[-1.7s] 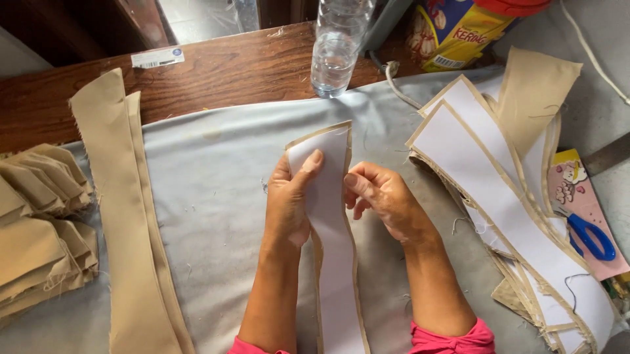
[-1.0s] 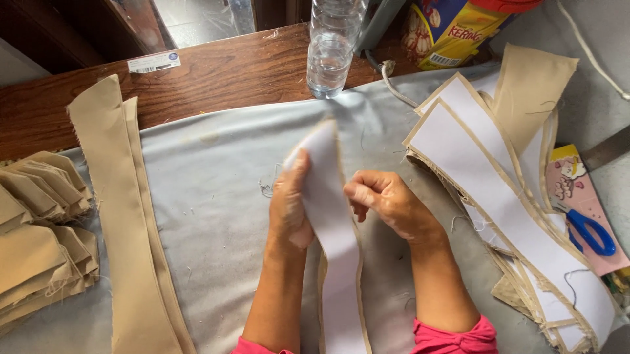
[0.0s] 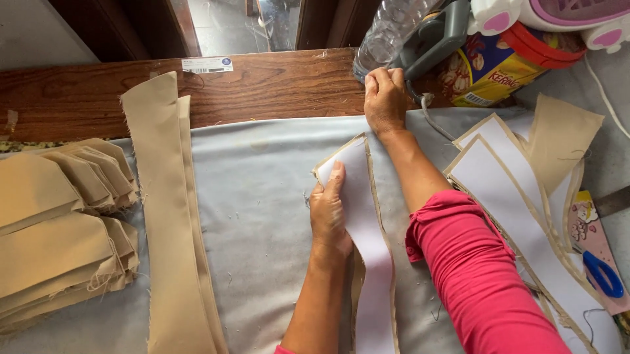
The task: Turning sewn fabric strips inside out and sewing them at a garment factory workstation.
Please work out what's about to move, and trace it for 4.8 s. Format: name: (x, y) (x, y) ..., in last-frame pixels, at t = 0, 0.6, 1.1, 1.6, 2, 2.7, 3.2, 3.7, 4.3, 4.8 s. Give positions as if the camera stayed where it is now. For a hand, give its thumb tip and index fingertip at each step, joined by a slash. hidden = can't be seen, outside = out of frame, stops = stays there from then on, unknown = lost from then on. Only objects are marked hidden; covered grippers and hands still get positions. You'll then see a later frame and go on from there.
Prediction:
beige collar strip with white interfacing: (375, 261) (376, 258) (377, 259) (381, 270) (388, 269) (400, 270) (418, 280) (380, 276) (390, 258) (387, 270)
clear plastic water bottle: (392, 31) (377, 30) outside stops
left hand: (341, 156)/(350, 166) (342, 163)/(351, 161) (352, 153)/(357, 164) (394, 168)/(384, 169) (385, 174)/(380, 169) (379, 181)/(379, 177) (398, 204)/(391, 187) (358, 179)/(346, 184) (351, 184)/(347, 194) (364, 182)/(358, 182)
right hand: (369, 78)/(368, 78) (360, 71)/(354, 62) (383, 101)/(369, 98) (399, 154)/(399, 149) (378, 179)/(362, 179) (389, 172)/(382, 174) (407, 180)/(402, 185) (369, 194)/(377, 198) (384, 191)/(386, 190) (370, 210)/(378, 214)

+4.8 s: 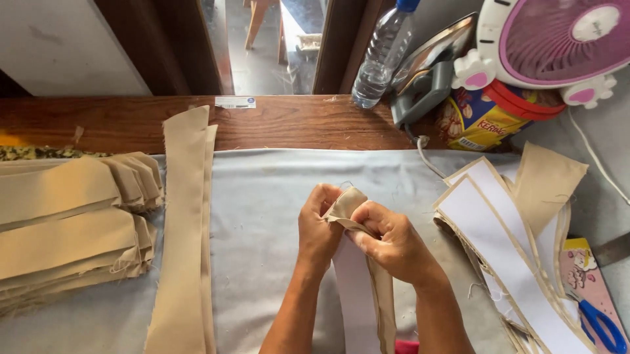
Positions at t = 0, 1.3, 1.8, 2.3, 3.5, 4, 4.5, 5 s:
beige collar strip with white interfacing: (362, 290) (367, 290) (361, 300) (363, 299) (370, 300) (443, 162) (368, 261) (393, 219)
left hand: (348, 208)/(343, 208) (366, 215)/(363, 190) (383, 221)/(358, 185) (370, 216)/(382, 201) (376, 214)/(383, 210) (363, 200)/(364, 184) (356, 204)/(349, 166) (382, 231)/(375, 184)
right hand: (352, 234)/(358, 237) (369, 206)/(372, 205) (400, 194)/(372, 200) (425, 192)/(409, 199) (419, 215)/(411, 189) (524, 251)/(520, 182) (419, 315)/(400, 321) (413, 196)/(406, 196)

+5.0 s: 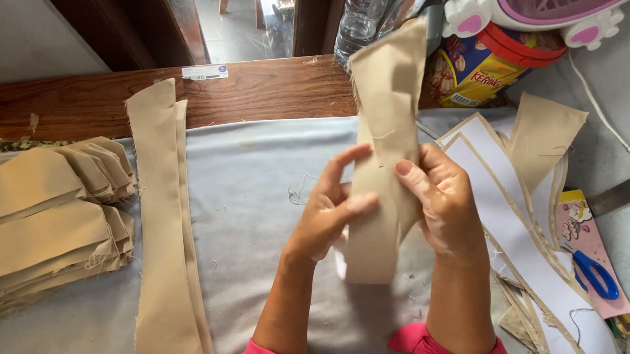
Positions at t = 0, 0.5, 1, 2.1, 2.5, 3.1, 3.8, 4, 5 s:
beige collar strip with white interfacing: (382, 187) (359, 236) (370, 246) (396, 248) (401, 254) (402, 263) (397, 254) (393, 257) (373, 265)
left hand: (371, 200)/(360, 150) (326, 176)/(294, 126) (337, 175)/(321, 143) (361, 190)/(367, 199) (362, 193)/(376, 196) (361, 181)/(378, 180) (365, 190)/(376, 169) (354, 197)/(375, 182) (372, 171)/(360, 152)
right hand: (401, 160)/(395, 161) (341, 211)/(345, 187) (329, 227)/(385, 133) (392, 173)/(394, 205) (384, 171)/(394, 206) (388, 167)/(396, 202) (407, 157)/(408, 187) (395, 174)/(389, 189) (366, 189)/(357, 177)

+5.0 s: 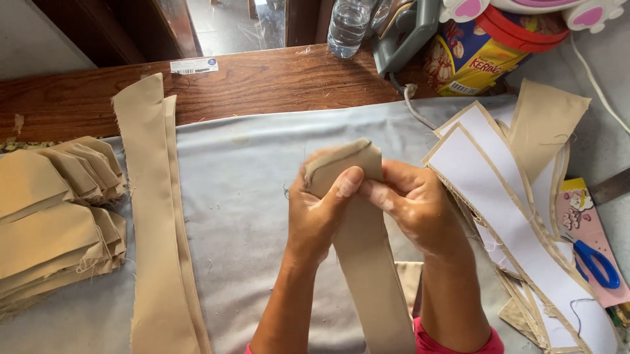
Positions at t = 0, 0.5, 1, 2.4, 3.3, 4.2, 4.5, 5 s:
beige collar strip with white interfacing: (369, 265) (364, 272) (355, 274) (347, 272) (362, 281) (352, 284) (368, 330) (360, 329)
left hand: (368, 168)/(355, 148) (387, 197)/(375, 184) (361, 172)/(362, 182) (341, 166)/(347, 166) (375, 175)/(372, 179) (228, 152)/(249, 160) (274, 192)/(282, 185) (332, 270)/(320, 245)
right hand: (361, 186)/(352, 174) (402, 143)/(396, 147) (376, 181)/(370, 185) (414, 155)/(409, 173) (464, 136)/(464, 158) (396, 311)/(393, 321) (372, 344)/(369, 350) (370, 350)/(375, 351)

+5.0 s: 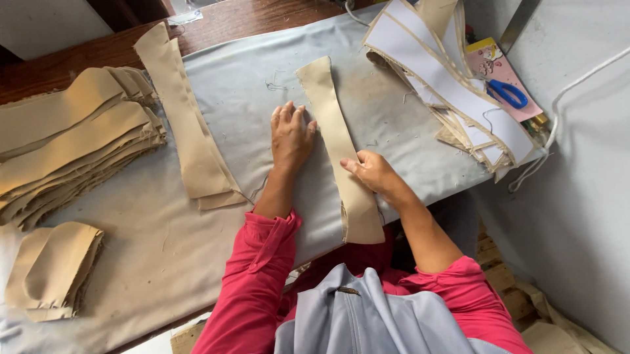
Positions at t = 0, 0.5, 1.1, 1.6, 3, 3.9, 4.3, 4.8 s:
beige collar strip with white interfacing: (340, 152) (339, 154) (342, 157) (344, 157) (347, 154) (186, 122) (181, 119) (199, 111)
left hand: (314, 123)/(302, 107) (313, 136)/(302, 120) (310, 137)/(302, 124) (306, 144)/(300, 131) (343, 158)/(344, 163) (180, 86)/(160, 70) (188, 164)/(169, 159) (205, 206)/(217, 179)
right hand: (348, 162)/(354, 169) (354, 164)/(351, 166) (362, 179)/(363, 179) (361, 177)/(361, 178) (354, 182)/(355, 182) (337, 220)/(328, 228) (340, 220)/(330, 227) (346, 226)/(334, 232)

